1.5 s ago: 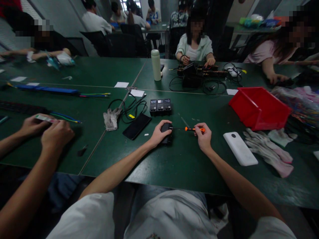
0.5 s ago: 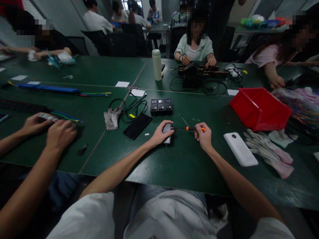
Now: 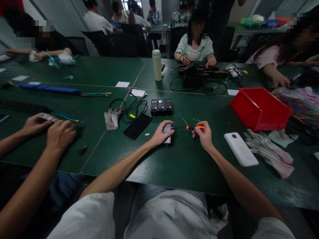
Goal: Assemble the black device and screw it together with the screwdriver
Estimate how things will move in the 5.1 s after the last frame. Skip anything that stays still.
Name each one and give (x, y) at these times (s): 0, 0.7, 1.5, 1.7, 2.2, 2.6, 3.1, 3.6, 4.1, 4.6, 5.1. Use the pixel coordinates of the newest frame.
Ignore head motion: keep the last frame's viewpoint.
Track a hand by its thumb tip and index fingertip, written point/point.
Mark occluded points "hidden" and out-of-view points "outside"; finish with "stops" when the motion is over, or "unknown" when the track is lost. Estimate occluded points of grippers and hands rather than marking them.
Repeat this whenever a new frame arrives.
orange and black screwdriver: (191, 128) (191, 129) (192, 135) stops
right hand: (196, 127)/(198, 125) (195, 126)/(197, 129) (188, 139)/(189, 137) (188, 139)/(189, 137) (187, 138)/(189, 138) (189, 139)/(189, 136) (188, 139)/(187, 135) (187, 139)/(186, 133) (188, 139)/(189, 137) stops

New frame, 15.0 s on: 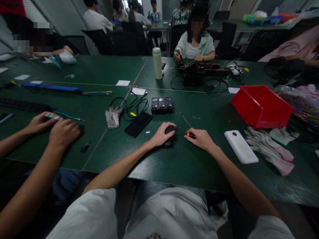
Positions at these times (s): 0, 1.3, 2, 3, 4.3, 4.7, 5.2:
right hand: (186, 137)/(188, 134) (186, 137)/(187, 134) (186, 137)/(187, 135) (186, 137)/(185, 134) (195, 127)/(192, 128) (195, 124)/(192, 127) (191, 129)/(190, 128)

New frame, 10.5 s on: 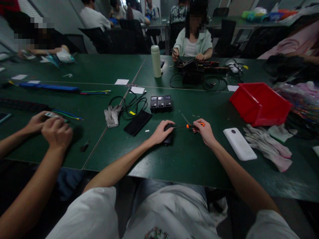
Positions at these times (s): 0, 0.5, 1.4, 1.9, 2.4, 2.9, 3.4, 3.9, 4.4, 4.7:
right hand: (194, 122)/(195, 124) (194, 122)/(195, 124) (194, 122)/(195, 124) (194, 122)/(195, 124) (194, 122)/(195, 124) (194, 122)/(195, 124) (193, 123)/(195, 124) (192, 126)/(194, 125) (191, 128)/(189, 131) (189, 131)/(187, 131)

